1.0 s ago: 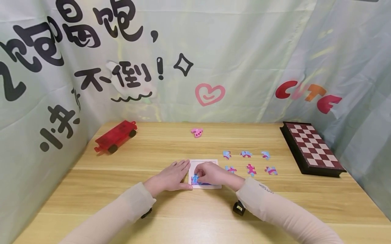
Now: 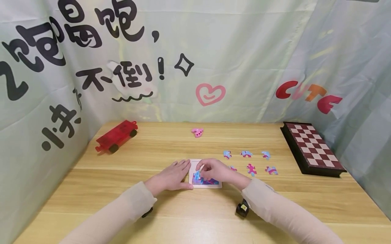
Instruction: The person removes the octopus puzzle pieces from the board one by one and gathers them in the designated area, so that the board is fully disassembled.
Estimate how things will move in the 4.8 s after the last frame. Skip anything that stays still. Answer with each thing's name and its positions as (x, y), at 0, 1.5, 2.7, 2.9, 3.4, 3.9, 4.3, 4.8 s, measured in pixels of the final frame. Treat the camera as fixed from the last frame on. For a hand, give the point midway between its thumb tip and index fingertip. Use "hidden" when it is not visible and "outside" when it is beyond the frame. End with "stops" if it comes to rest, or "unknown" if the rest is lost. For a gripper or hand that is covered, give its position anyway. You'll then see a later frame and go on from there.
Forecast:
blue corner puzzle piece: (198, 177) (235, 196) stops
blue and purple edge puzzle piece: (206, 182) (206, 182) (205, 180) (205, 181) (205, 180) (205, 180) (207, 178) (230, 178)
right hand: (202, 175) (239, 190) (209, 179) (209, 180) (210, 180) (211, 178) (215, 176) (238, 176)

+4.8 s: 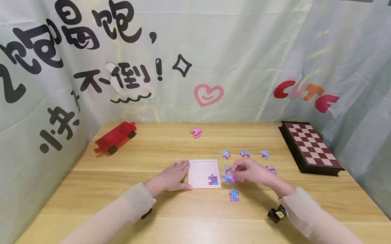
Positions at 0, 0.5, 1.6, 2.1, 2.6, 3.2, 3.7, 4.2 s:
blue and purple edge puzzle piece: (229, 178) (253, 191) (257, 196) stops
pink and blue corner puzzle piece: (213, 180) (213, 180) (213, 180) (213, 180) (214, 180) (213, 180) (216, 178) (248, 176)
right hand: (237, 176) (260, 187) (249, 178) (224, 176) (218, 178) (218, 176) (222, 174) (253, 172)

